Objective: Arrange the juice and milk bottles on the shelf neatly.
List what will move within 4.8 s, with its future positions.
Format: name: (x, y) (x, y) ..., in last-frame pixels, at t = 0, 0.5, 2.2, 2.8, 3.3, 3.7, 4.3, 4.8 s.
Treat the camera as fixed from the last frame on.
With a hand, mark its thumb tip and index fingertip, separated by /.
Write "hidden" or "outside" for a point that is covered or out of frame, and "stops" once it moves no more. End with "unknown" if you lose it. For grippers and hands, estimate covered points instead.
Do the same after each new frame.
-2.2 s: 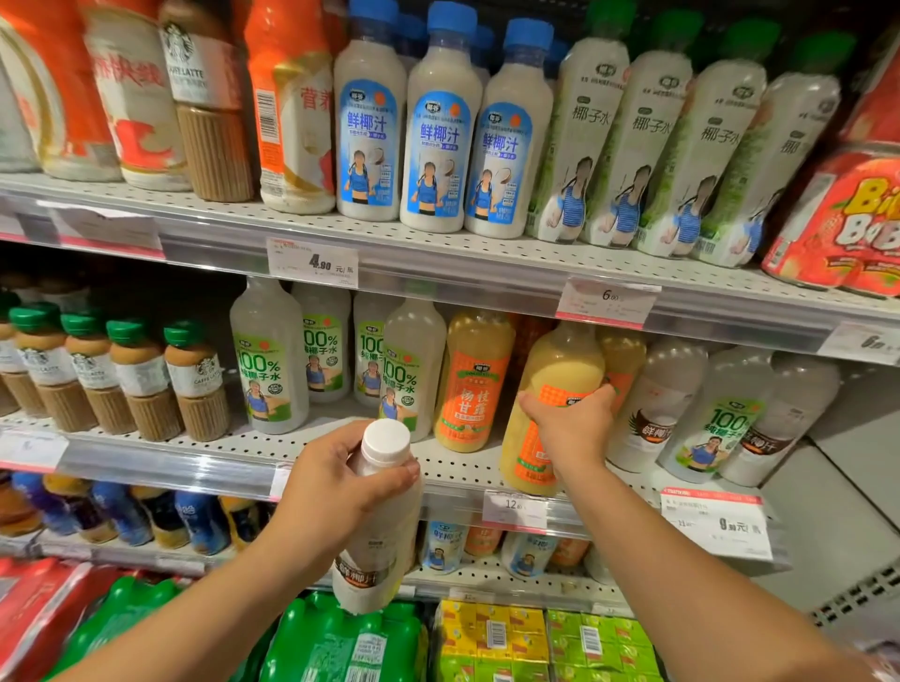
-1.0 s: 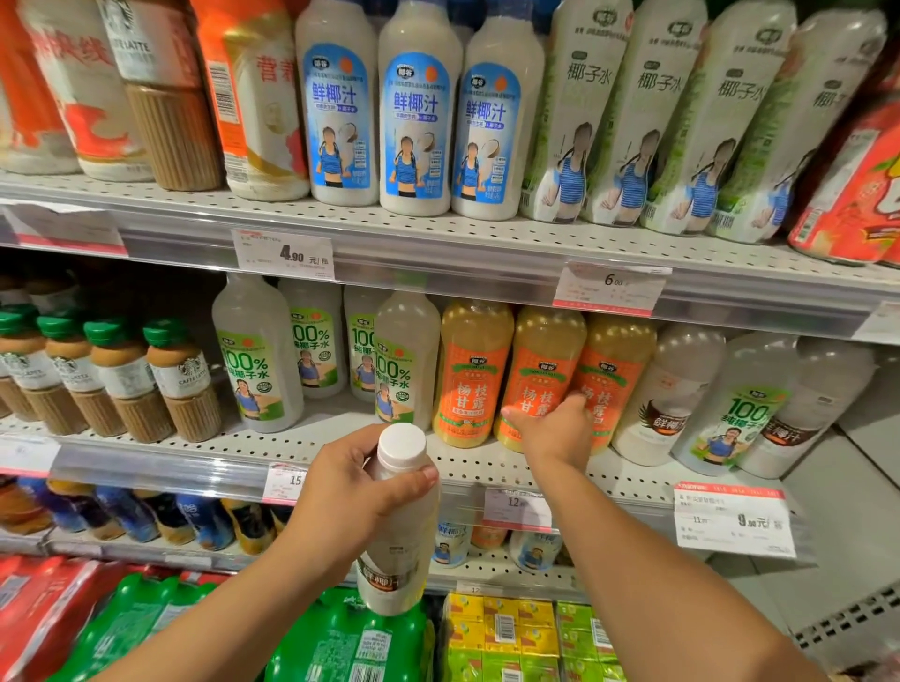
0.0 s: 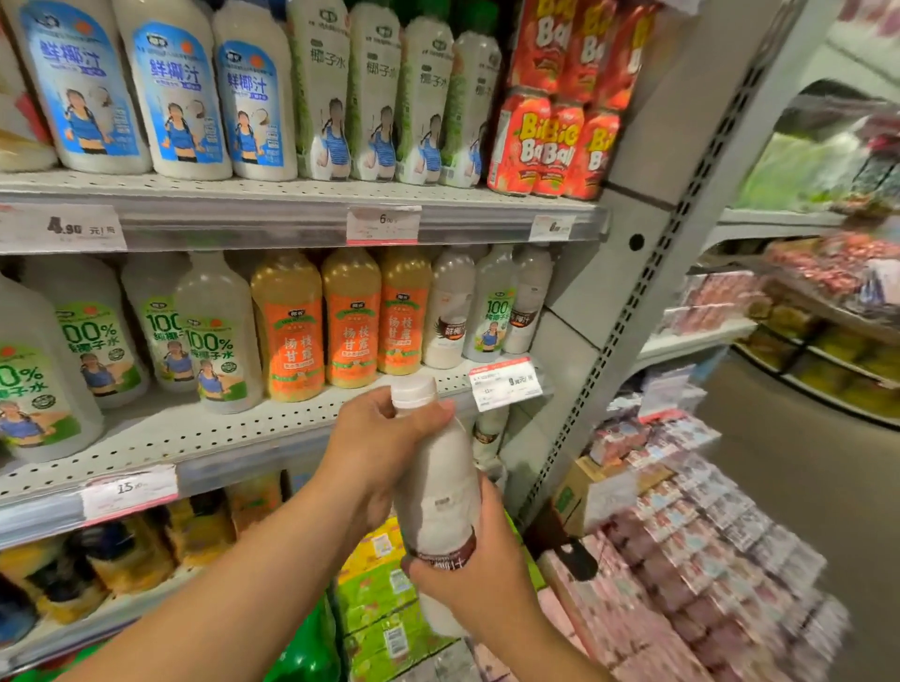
large white coconut milk bottle with white cap: (437, 499) (599, 465) (626, 401) (630, 398) (542, 327) (507, 311) (498, 308) (491, 307)
coconut water bottle with green cap: (491, 305) (491, 305) (517, 312) (500, 360) (428, 420) (411, 442) stops
left hand: (458, 411)/(445, 401) (640, 442)/(594, 394) (556, 284)/(550, 278) (546, 313)/(534, 307) (472, 367)/(462, 358) (451, 385)/(438, 374) (448, 388)/(425, 383) (446, 395)/(424, 387)
right hand: (397, 568)/(453, 466) (566, 524)/(585, 437) (598, 440)/(618, 380) (617, 428)/(628, 383) (525, 351)/(547, 310) (494, 339)/(515, 295) (479, 316)/(508, 304) (476, 346)/(490, 338)

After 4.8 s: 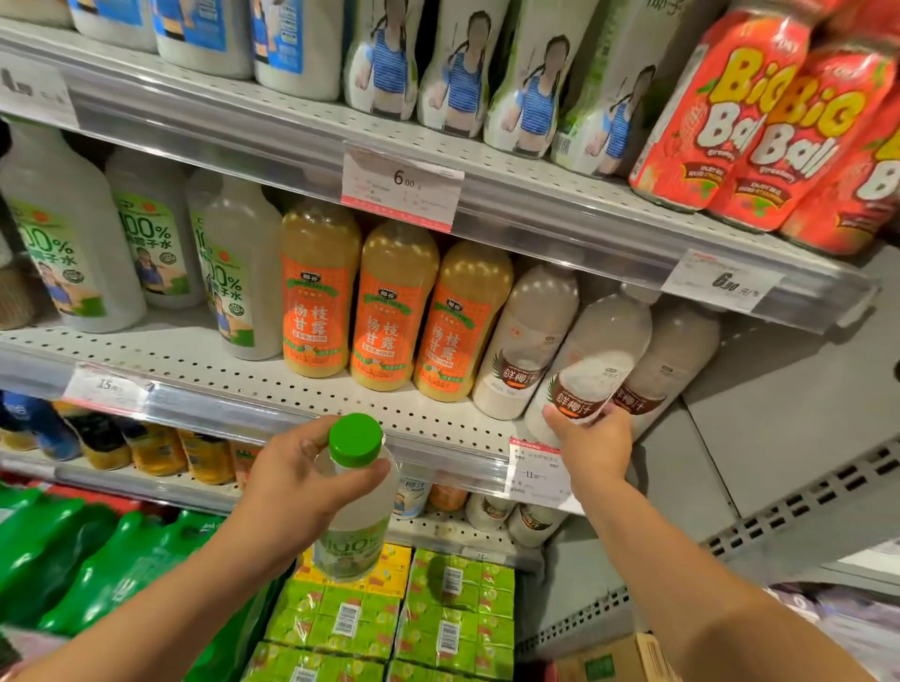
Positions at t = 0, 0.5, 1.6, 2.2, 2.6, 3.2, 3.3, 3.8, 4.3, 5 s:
coconut water bottle with green cap: (353, 502) (341, 504) (137, 597) outside (53, 268) (139, 261) (137, 260) (156, 257) stops
left hand: (389, 469)/(385, 437) (378, 470)/(375, 438) (180, 522)/(192, 491) outside outside outside outside outside outside (142, 409)/(183, 325)
right hand: (545, 408)/(573, 406) (548, 390)/(584, 399) (79, 667)/(251, 514) outside/(28, 352) outside/(130, 250) (129, 275)/(172, 267) (112, 263)/(171, 265) (115, 298)/(183, 297) (140, 331)/(197, 307) (374, 469)/(409, 412)

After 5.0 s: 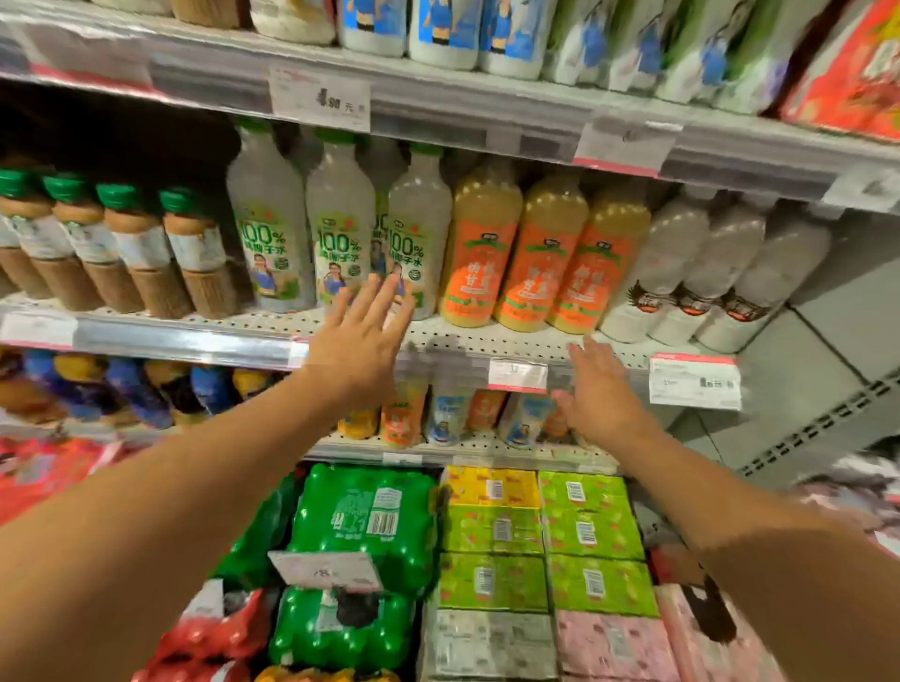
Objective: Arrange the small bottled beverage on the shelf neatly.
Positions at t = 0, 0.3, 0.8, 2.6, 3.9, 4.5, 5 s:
small mango drink bottle with white cap: (404, 415) (404, 415) (404, 415) (468, 483) (568, 534) (566, 531) (560, 537)
left hand: (388, 360)/(410, 287) (405, 420)/(418, 356) (433, 491)/(448, 422) (502, 461)/(488, 432) (572, 497)/(570, 462) unknown
right hand: (557, 389)/(573, 341) (553, 393)/(558, 350) (575, 421)/(556, 343) (513, 521)/(532, 460) (573, 512)/(581, 485) (576, 505)/(573, 492) (561, 513)/(563, 492)

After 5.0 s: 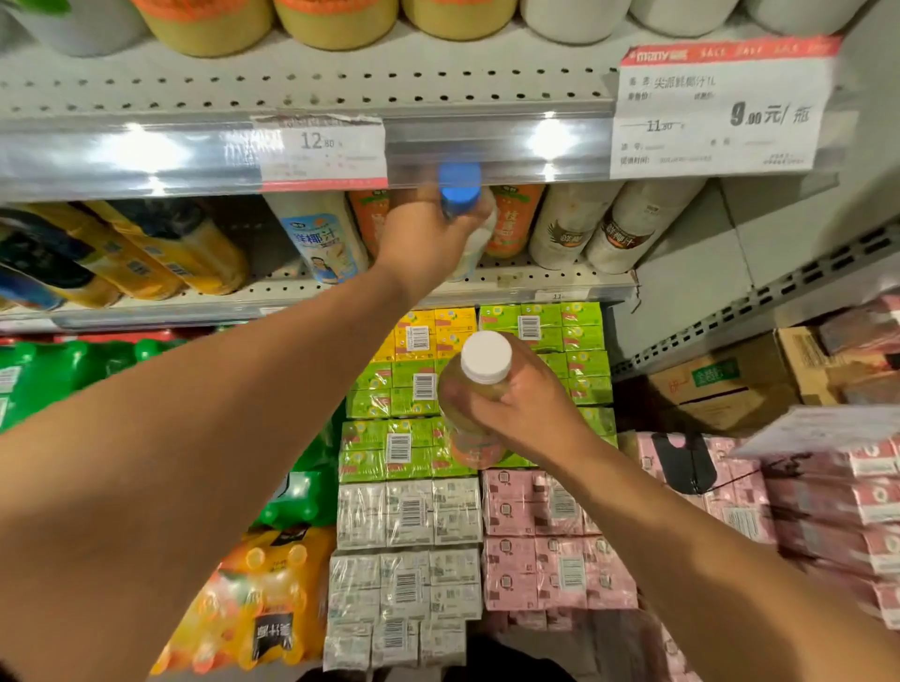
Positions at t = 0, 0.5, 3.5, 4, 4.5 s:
small mango drink bottle with white cap: (477, 402) (473, 432) hidden (444, 225) (444, 225)
small coconut milk bottle with blue cap: (467, 225) (415, 321) (399, 368) (372, 361) (185, 293)
left hand: (484, 199)/(472, 197) (419, 312)/(392, 278) (398, 371)/(383, 332) (376, 346)/(360, 321) (165, 319)/(100, 259)
right hand: (446, 387)/(461, 351) (451, 433)/(464, 384) unknown

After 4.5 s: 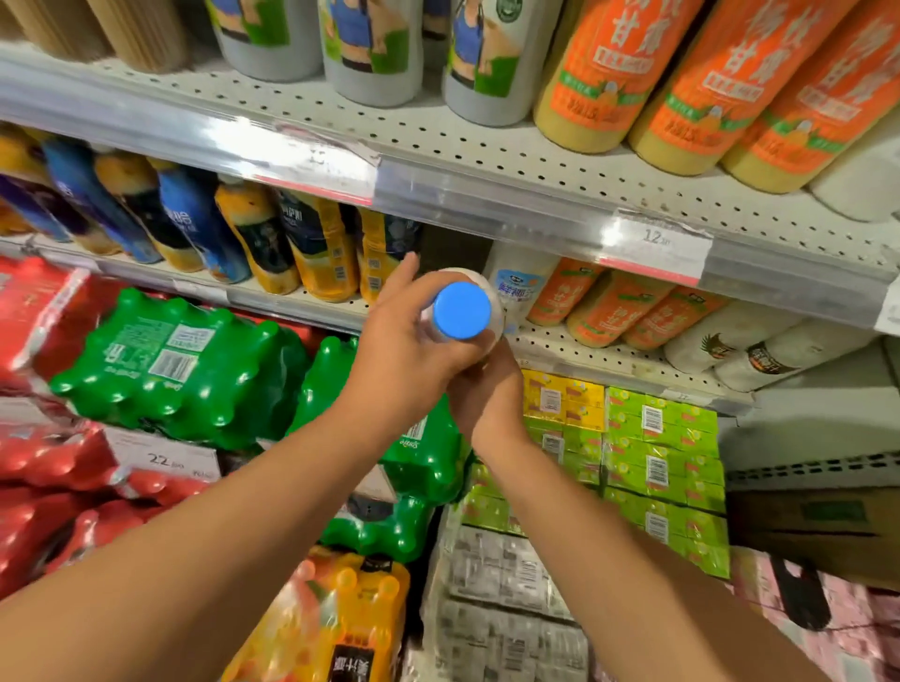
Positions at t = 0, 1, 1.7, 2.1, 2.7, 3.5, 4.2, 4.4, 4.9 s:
small coconut milk bottle with blue cap: (463, 318) (457, 270) (457, 267) (446, 272) (372, 261) (372, 261) hidden hidden hidden
left hand: (491, 343)/(480, 284) (428, 303)/(439, 217) (431, 288)/(447, 211) (410, 296)/(437, 238) (107, 193)/(109, 100) (70, 219)/(101, 98) outside outside (5, 189)/outside
right hand: (474, 324)/(461, 312) (433, 301)/(465, 280) (444, 286)/(472, 284) (443, 308)/(465, 296) (354, 184)/(352, 115) (219, 170)/(224, 89) (161, 114)/(228, 122) (169, 114)/(229, 123) (183, 117)/(253, 121)

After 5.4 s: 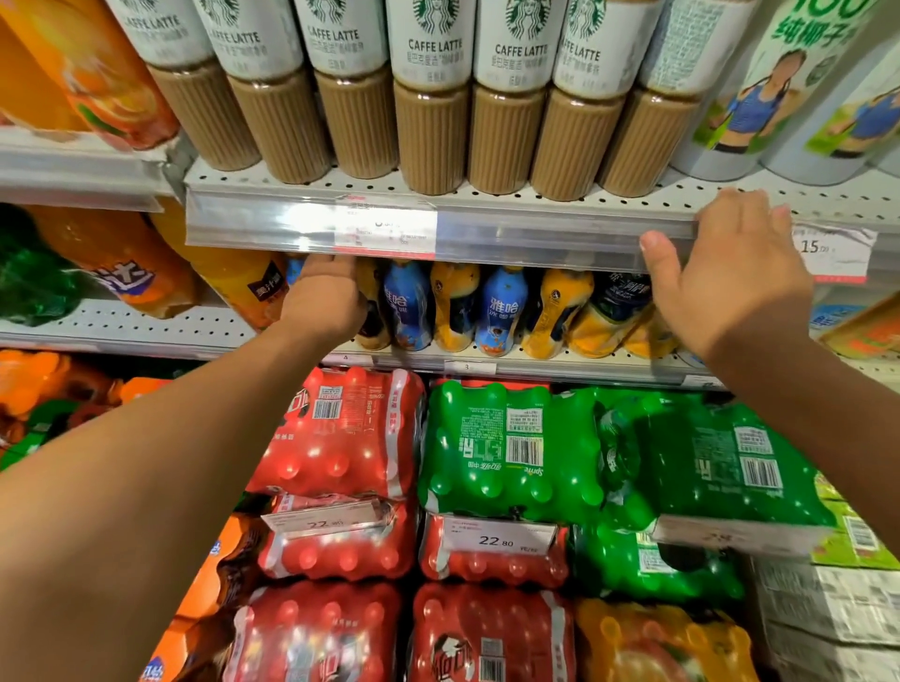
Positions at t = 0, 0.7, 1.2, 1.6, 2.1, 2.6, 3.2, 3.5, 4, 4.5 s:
small yellow and black bottle with white cap: (368, 305) (363, 319) (326, 326) (250, 371) (239, 381) (254, 365) (260, 369) (298, 365) (438, 354) (502, 312)
small blue bottle with gold cap: (501, 309) (495, 314) (486, 332) (373, 335) (320, 320) (325, 311) (318, 305) (319, 294) stops
left hand: (350, 295)/(346, 257) (356, 326)/(346, 300) (326, 330)/(303, 299) (238, 366)/(208, 343) (225, 376)/(201, 350) (244, 362)/(217, 335) (257, 358)/(234, 331) (297, 365)/(280, 335) (401, 323)/(387, 249) (303, 325)/(331, 228)
right hand: (662, 233)/(712, 224) (488, 274)/(510, 273) (492, 345)/(494, 318) (381, 338)/(390, 300) (329, 311)/(336, 276) (331, 292)/(345, 281) (343, 289)/(359, 295) (347, 367)/(328, 313) (409, 366)/(421, 306) (498, 324)/(515, 277)

